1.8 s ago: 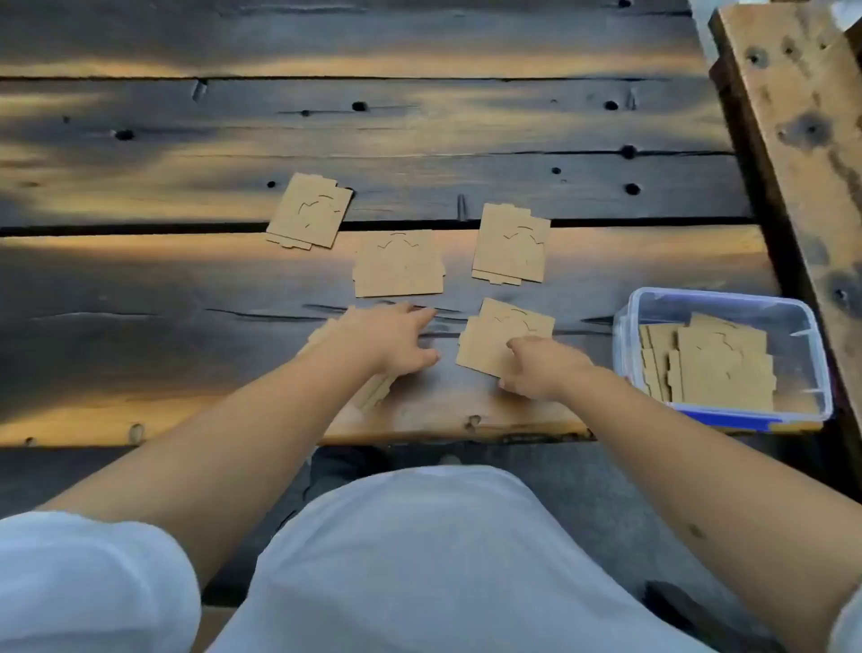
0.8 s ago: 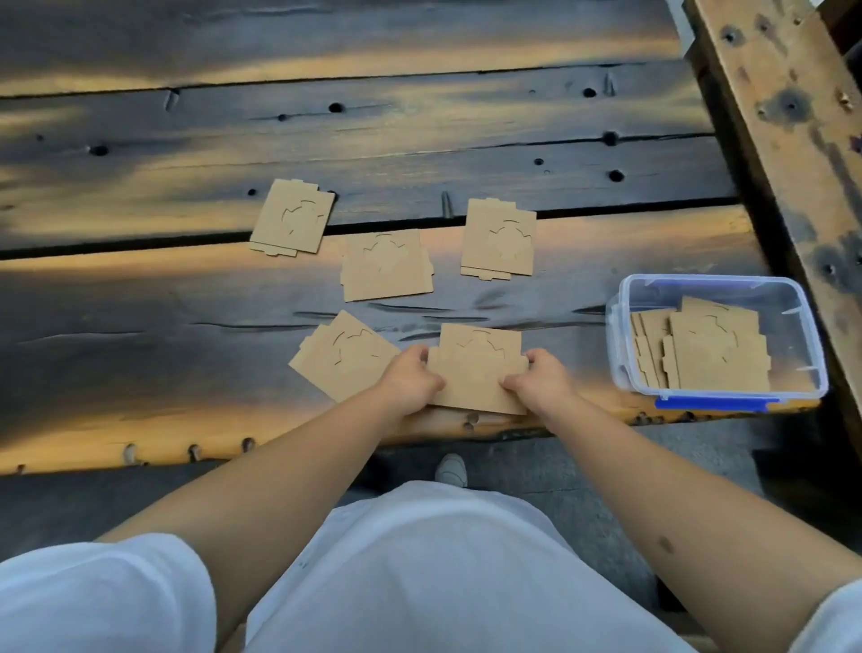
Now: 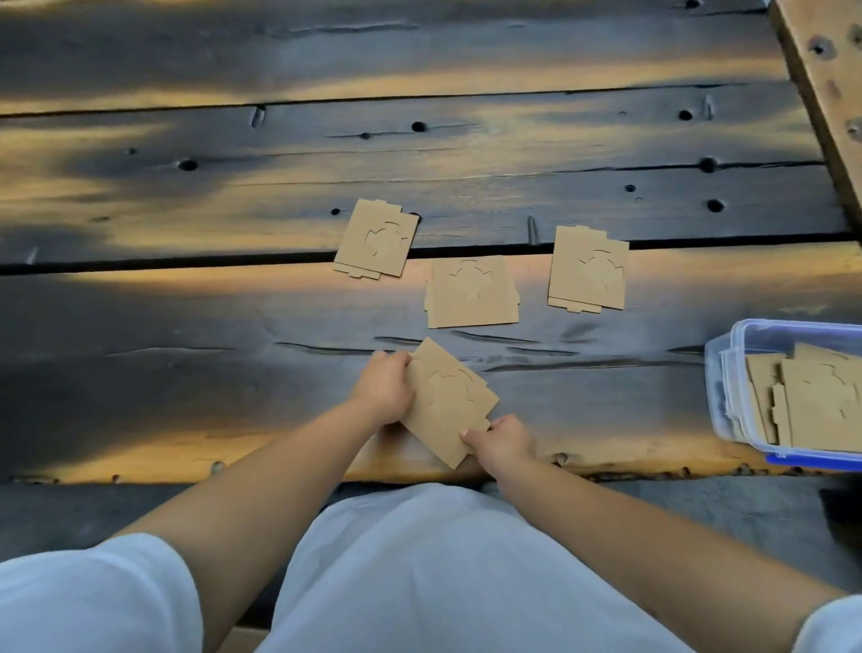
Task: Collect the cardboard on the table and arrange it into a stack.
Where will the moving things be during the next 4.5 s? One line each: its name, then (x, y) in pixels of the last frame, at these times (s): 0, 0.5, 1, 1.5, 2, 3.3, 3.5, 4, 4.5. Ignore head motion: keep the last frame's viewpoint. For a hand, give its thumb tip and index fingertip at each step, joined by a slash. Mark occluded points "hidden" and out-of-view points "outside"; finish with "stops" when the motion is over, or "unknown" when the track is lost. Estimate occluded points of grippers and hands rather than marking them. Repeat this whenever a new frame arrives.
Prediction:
brown cardboard piece: (448, 407) (442, 402) (455, 393) (475, 323) (475, 289) (564, 290) (581, 281) (594, 278) (559, 279)
left hand: (409, 383)/(410, 371) (403, 389)/(394, 372) (422, 388)/(403, 382) (440, 326)/(432, 308) (441, 293)/(438, 276) (539, 287)/(529, 269) (555, 274)/(543, 260) (569, 268)/(558, 254) (541, 278)/(525, 261)
right hand: (462, 428)/(482, 437) (456, 414)/(473, 416) (477, 399)/(493, 399) (494, 320)/(509, 301) (495, 290)/(511, 275) (582, 298)/(602, 278) (596, 287)/(617, 270) (608, 282)/(628, 272) (575, 283)/(589, 270)

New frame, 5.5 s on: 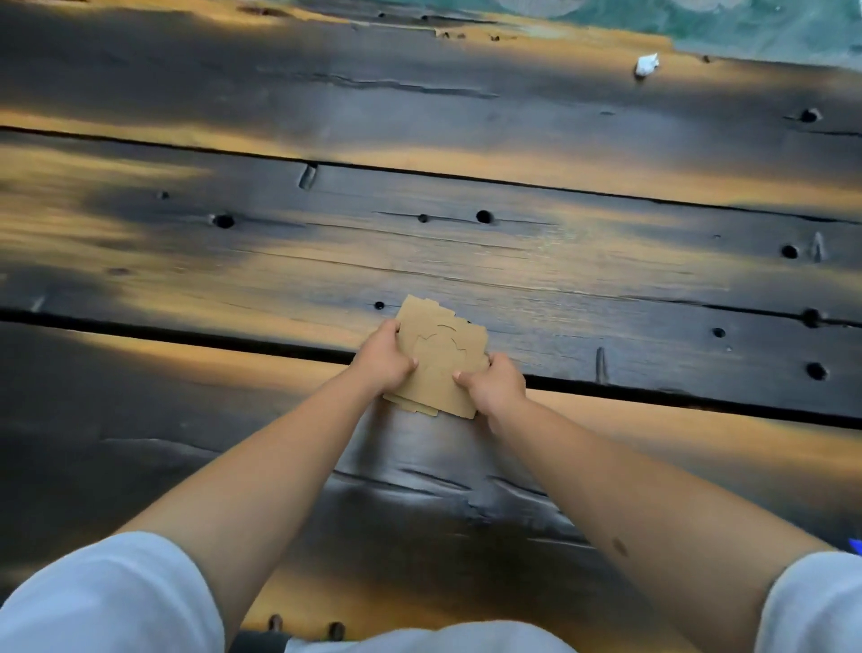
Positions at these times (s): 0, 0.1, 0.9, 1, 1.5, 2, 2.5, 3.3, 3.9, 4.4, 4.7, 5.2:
brown cardboard piece: (439, 364) (439, 362) (486, 388) (506, 405) (566, 547) (570, 590) (580, 612) (560, 582) (574, 600) stops
left hand: (417, 359)/(402, 331) (414, 356)/(400, 332) (465, 393)/(454, 361) (479, 409)/(472, 379) (531, 556)/(535, 506) (539, 605)/(535, 554) (578, 628)/(574, 578) (512, 561)/(523, 554) (512, 581)/(535, 566) (538, 626)/(537, 572) (537, 610)/(514, 555) (525, 604)/(509, 599)
right hand: (452, 369)/(473, 363) (452, 366)/(472, 361) (510, 394)/(536, 338) (530, 414)/(560, 353) (597, 560)/(614, 545) (593, 611)/(611, 579) (593, 612)/(596, 588) (597, 607)/(595, 557) (603, 605)/(629, 545) (607, 612)/(628, 602) (605, 618)/(625, 612) (606, 620)/(617, 606)

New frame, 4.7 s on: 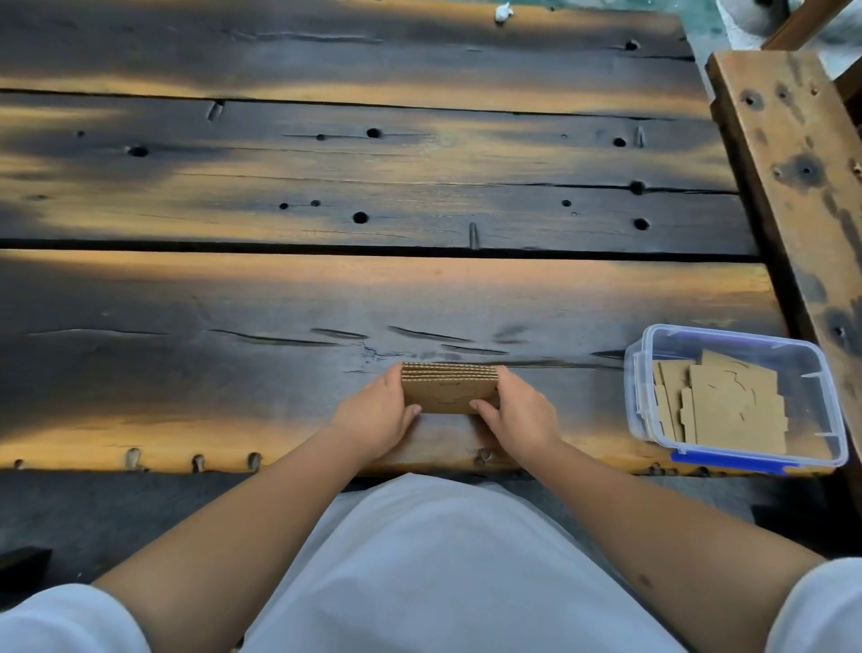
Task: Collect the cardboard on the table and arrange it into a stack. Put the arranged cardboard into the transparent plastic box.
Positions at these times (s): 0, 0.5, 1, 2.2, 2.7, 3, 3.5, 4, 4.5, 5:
brown cardboard piece: (450, 392) (448, 395) (441, 382) (430, 407) (531, 423) (681, 414) (790, 403) (763, 401) (753, 397) (764, 402)
left hand: (416, 401)/(399, 369) (406, 396)/(392, 393) (399, 383)/(395, 377) (405, 398)/(391, 387) (490, 406)/(472, 391) (609, 398)/(585, 387) (714, 394)/(680, 376) (697, 398)/(671, 380) (702, 391)/(667, 369) (713, 381)/(688, 358)
right hand: (471, 399)/(485, 389) (474, 403)/(483, 393) (471, 380)/(474, 364) (467, 403)/(472, 395) (547, 423)/(556, 411) (667, 412)/(675, 413) (765, 406)/(775, 401) (746, 409)/(760, 410) (730, 408)/(753, 389) (731, 407)/(754, 382)

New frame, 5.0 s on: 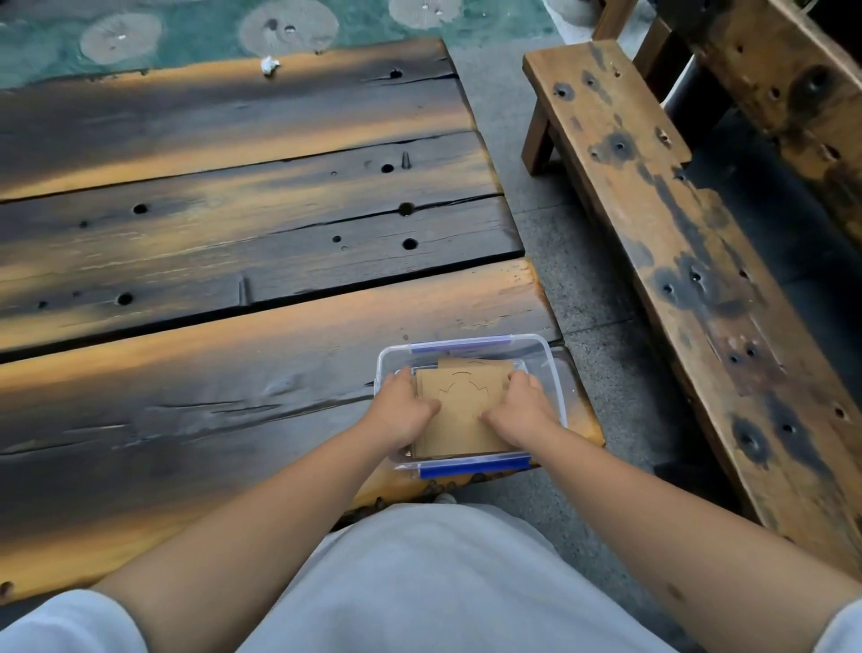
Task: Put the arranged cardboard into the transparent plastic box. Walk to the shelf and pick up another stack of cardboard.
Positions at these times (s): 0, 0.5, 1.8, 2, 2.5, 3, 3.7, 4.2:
brown cardboard piece: (461, 411) (428, 438) (428, 438) (428, 438) (428, 438) (428, 438) (428, 438) hidden
left hand: (437, 395)/(424, 375) (405, 380)/(377, 319) (219, 405)/(170, 301) (233, 414)/(195, 303) (355, 462)/(351, 337) (605, 580)/(625, 440) outside outside
right hand: (479, 411)/(509, 379) (422, 384)/(447, 321) (244, 417)/(303, 306) (250, 422)/(322, 315) (358, 465)/(458, 379) (605, 597)/(716, 518) outside outside

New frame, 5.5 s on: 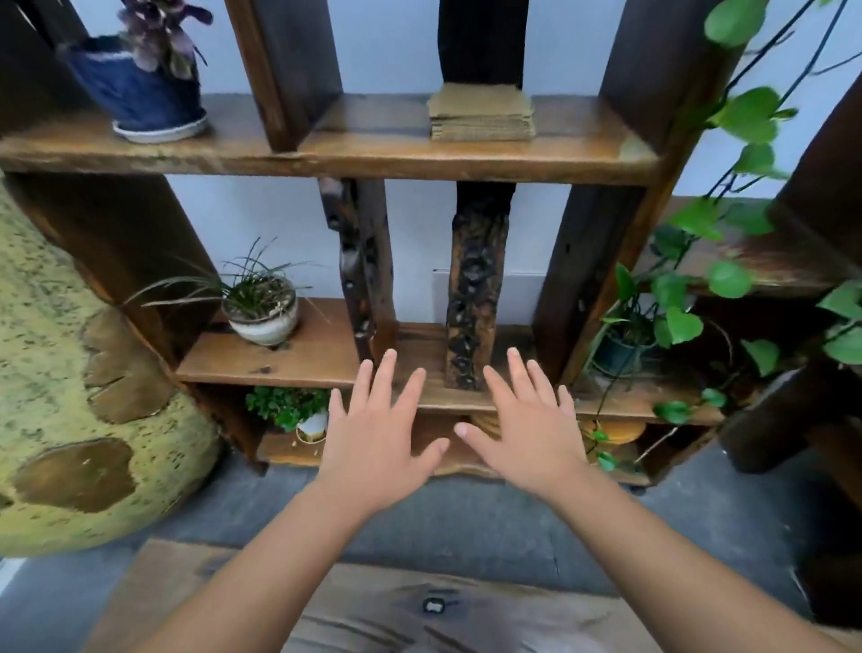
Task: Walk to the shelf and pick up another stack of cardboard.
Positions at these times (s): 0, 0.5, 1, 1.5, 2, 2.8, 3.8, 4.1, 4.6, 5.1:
thick stack of brown cardboard: (481, 113) (481, 113) (481, 113) (481, 113) (478, 112) (481, 105) (461, 75) (463, 78) (466, 85) (465, 85)
left hand: (443, 437)/(417, 367) (433, 239)/(414, 159) (445, 129)/(430, 54) (436, 85)/(416, 67) (453, 100)/(432, 119) (450, 100)/(435, 107) (445, 90)/(423, 66) (448, 87)/(426, 45) (445, 93)/(425, 62) (444, 97)/(424, 84)
right hand: (459, 420)/(487, 362) (447, 228)/(485, 171) (445, 117)/(485, 64) (480, 86)/(509, 74) (521, 92)/(545, 103) (493, 112)/(504, 108) (474, 96)/(507, 42) (479, 91)/(513, 51) (480, 97)/(514, 62) (475, 109)/(509, 59)

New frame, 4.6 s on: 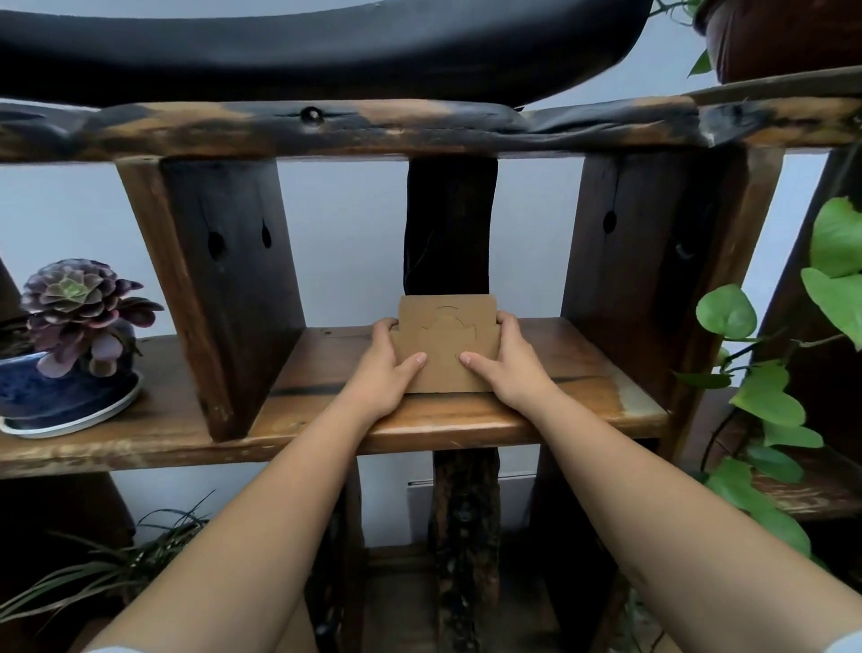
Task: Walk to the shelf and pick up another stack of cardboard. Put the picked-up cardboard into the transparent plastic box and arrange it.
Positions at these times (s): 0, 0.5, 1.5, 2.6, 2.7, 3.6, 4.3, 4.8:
thick stack of brown cardboard: (446, 343) (446, 346) (458, 544) outside outside hidden hidden hidden
left hand: (423, 351)/(398, 319) (424, 357)/(399, 340) (427, 567)/(407, 512) outside outside unknown
right hand: (462, 352)/(490, 314) (459, 367)/(486, 314) (485, 562)/(502, 508) outside outside unknown

